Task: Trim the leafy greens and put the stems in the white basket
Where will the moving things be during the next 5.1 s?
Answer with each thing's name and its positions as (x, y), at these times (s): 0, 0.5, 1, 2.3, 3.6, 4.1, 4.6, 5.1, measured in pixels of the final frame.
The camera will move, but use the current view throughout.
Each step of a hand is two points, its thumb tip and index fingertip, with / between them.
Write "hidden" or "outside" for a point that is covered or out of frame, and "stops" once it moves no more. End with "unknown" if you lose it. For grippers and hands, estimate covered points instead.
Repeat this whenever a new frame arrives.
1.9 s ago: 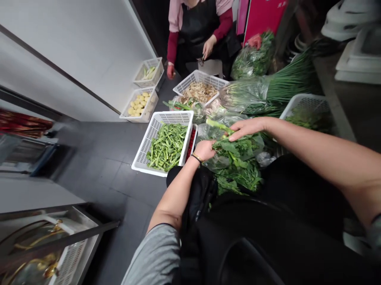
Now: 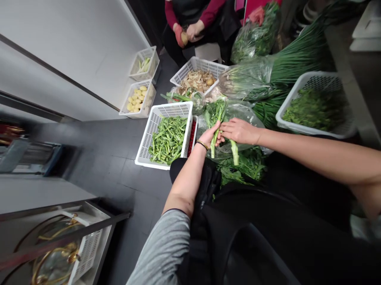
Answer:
leafy green stalk: (234, 147) (229, 156) (242, 149) (212, 148) (222, 158) (196, 152) (205, 151) (214, 149)
leafy green stalk: (216, 131) (198, 146) (185, 152) (199, 153) (210, 164) (187, 153) (196, 154) (205, 154)
left hand: (219, 121)/(220, 135) (208, 143)/(210, 144) (199, 153)/(197, 153) (214, 152)/(209, 151) (219, 157)/(223, 163) (196, 147)/(196, 148) unknown
right hand: (225, 134)/(221, 136) (228, 149)/(218, 149) (242, 151)/(241, 148) (226, 170)/(234, 175) (228, 156)/(226, 154) (252, 174)/(260, 173) unknown

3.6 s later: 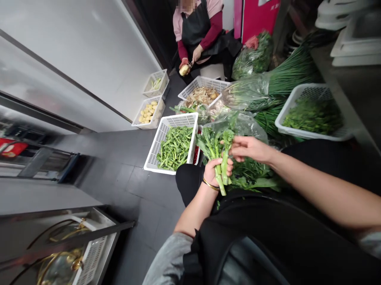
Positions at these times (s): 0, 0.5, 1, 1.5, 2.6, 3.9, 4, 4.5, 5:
leafy green stalk: (226, 156) (202, 153) (210, 152) (218, 150) (208, 151) (223, 152) (228, 153) (229, 153) (227, 155)
leafy green stalk: (214, 162) (194, 154) (202, 154) (210, 154) (200, 152) (216, 158) (220, 159) (219, 158) (214, 158)
left hand: (222, 155)/(226, 161) (202, 148)/(202, 150) unknown
right hand: (230, 153)/(229, 153) (257, 175)/(265, 174) unknown

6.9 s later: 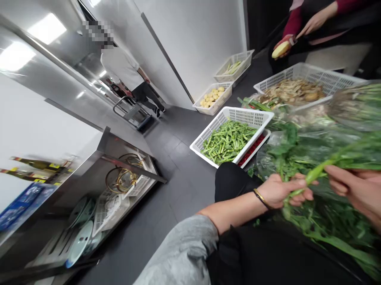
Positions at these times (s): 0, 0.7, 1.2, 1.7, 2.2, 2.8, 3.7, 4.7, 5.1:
leafy green stalk: (307, 179) (304, 155) (287, 169) (296, 178) (301, 192) (296, 165) (290, 172) (293, 165) (297, 167)
leafy green stalk: (285, 174) (277, 162) (275, 179) (276, 184) (277, 190) (274, 163) (274, 170) (274, 171) (283, 157)
left hand: (313, 183)/(318, 187) (297, 175)/(289, 174) (287, 172)/(278, 174) unknown
right hand: (319, 166)/(343, 189) (297, 153)/(301, 165) (298, 186)/(299, 188) (302, 171)/(321, 191) unknown

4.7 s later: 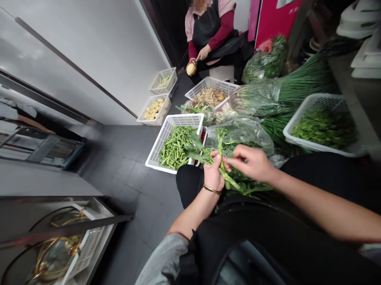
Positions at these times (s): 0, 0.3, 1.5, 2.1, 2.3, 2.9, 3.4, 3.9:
leafy green stalk: (213, 162) (215, 148) (182, 143) (216, 158) (220, 159) (223, 161) (180, 142) hidden
clear plastic bag of greens: (243, 137) (243, 137) (243, 137) (243, 137) (243, 137) (243, 137) (243, 137) (226, 124)
left hand: (223, 155)/(221, 155) (230, 163)/(225, 161) (192, 140)/(194, 142) (217, 149)/(220, 152) (220, 154)/(226, 159) (220, 150)/(225, 157) (188, 141)/(185, 140) (227, 164)/(231, 160)
right hand: (229, 158)/(236, 162) (225, 146)/(233, 146) unknown

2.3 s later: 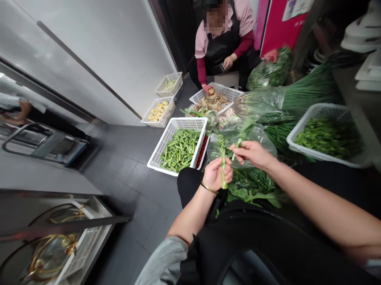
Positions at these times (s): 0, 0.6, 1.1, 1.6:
leafy green stalk: (223, 162) (226, 165) (183, 144) hidden
clear plastic bag of greens: (245, 141) (245, 141) (245, 141) (230, 128)
left hand: (223, 157)/(229, 163) (223, 154)/(227, 161) (191, 143)/(188, 142) (229, 169)/(232, 165)
right hand: (232, 153)/(234, 156) (237, 180)/(234, 181) (244, 164)/(244, 166) (241, 124)/(244, 121)

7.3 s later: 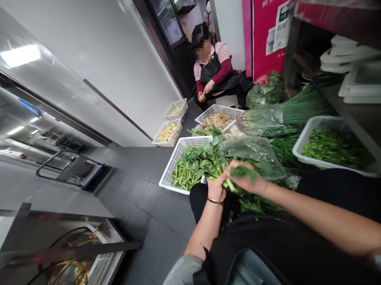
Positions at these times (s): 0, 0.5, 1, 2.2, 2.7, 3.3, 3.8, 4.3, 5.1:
bunch of leafy green stalks: (217, 165) (222, 167) (210, 170) (218, 174) (227, 174) (195, 158) (222, 169) (223, 168) (226, 169)
left hand: (227, 172)/(224, 168) (225, 179)/(227, 174) (213, 177)/(216, 173) (221, 179)/(226, 175) (230, 183)/(231, 177) (198, 162)/(198, 160) (226, 174)/(229, 173) (229, 173)/(225, 172) (233, 178)/(229, 175)
right hand: (227, 173)/(231, 175) (227, 162)/(231, 167) (254, 199)/(261, 196) (236, 173)/(238, 174) (235, 167)/(240, 171) (247, 181)/(245, 178) (233, 160)/(235, 165) (233, 168)/(233, 171) (233, 158)/(236, 162)

